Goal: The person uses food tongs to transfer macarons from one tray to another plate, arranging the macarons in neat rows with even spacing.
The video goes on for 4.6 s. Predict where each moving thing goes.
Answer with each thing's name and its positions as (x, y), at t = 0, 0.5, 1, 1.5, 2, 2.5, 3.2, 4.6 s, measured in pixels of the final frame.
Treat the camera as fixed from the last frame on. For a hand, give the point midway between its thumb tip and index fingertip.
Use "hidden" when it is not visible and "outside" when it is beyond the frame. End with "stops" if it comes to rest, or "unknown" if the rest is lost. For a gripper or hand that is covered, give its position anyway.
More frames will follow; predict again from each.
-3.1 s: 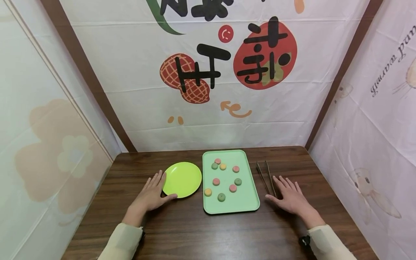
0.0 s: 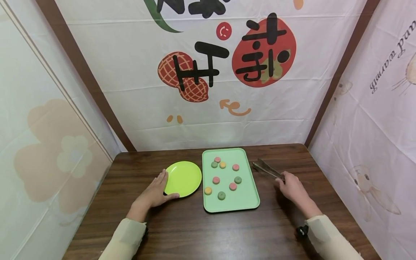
metal food tongs: (268, 170) (266, 167) (256, 169) (251, 170) (250, 170) (250, 170) (249, 170) (240, 169)
pink macaron: (236, 168) (236, 168) (236, 168) (236, 168) (236, 168) (235, 167) (235, 167) (223, 166)
right hand: (270, 177) (267, 172) (258, 173) (254, 174) (253, 174) (252, 173) (251, 174) (241, 172)

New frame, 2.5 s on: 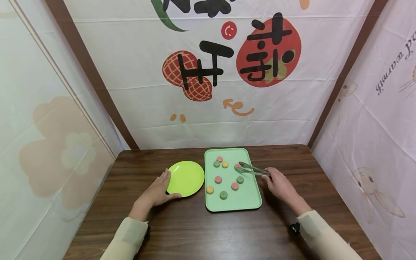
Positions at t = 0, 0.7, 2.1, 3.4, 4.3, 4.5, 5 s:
metal food tongs: (252, 170) (252, 170) (242, 168) (218, 167) (205, 168) (203, 168) (198, 169)
pink macaron: (238, 167) (237, 167) (226, 166) (201, 166) (189, 167) (187, 167) (182, 169)
right hand: (255, 173) (254, 174) (243, 172) (220, 170) (206, 171) (204, 171) (199, 171)

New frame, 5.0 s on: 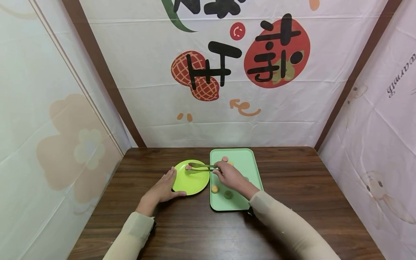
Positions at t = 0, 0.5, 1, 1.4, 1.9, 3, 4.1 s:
metal food tongs: (203, 168) (200, 168) (199, 168) (198, 168) (198, 168) (213, 164) (239, 163)
right hand: (205, 170) (202, 171) (199, 170) (198, 169) (199, 170) (215, 165) (240, 166)

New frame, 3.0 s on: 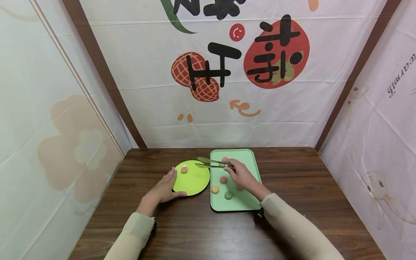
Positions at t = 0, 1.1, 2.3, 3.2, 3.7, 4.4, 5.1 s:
metal food tongs: (213, 164) (239, 163) (247, 167) (247, 167) (247, 167) (246, 167) (243, 166)
right hand: (215, 165) (240, 166) (247, 169) (246, 170) stops

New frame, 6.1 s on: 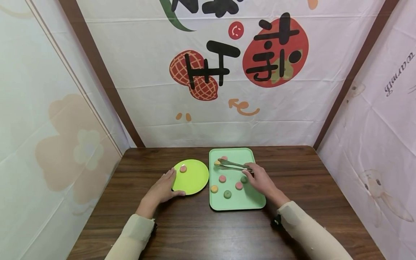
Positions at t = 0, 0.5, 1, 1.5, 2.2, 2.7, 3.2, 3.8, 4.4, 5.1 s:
metal food tongs: (233, 165) (228, 166) (221, 166) (214, 166) (209, 167) (207, 167) (206, 167) (207, 166) (212, 163) (220, 162)
yellow macaron: (217, 163) (211, 164) (205, 165) (198, 165) (194, 167) stops
right hand: (234, 168) (228, 169) (222, 168) (215, 167) (209, 169) (206, 170) (206, 170) (207, 170) (213, 166) (221, 164)

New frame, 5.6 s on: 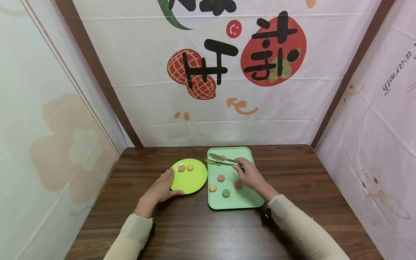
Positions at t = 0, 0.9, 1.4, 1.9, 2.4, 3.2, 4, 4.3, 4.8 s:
metal food tongs: (224, 161) (232, 162) (235, 160) (237, 160) (237, 160) (238, 160) (237, 159) (236, 159) (232, 160)
right hand: (225, 164) (232, 164) (236, 163) (237, 162) (236, 162) (236, 163) (236, 162) (235, 162) (232, 163)

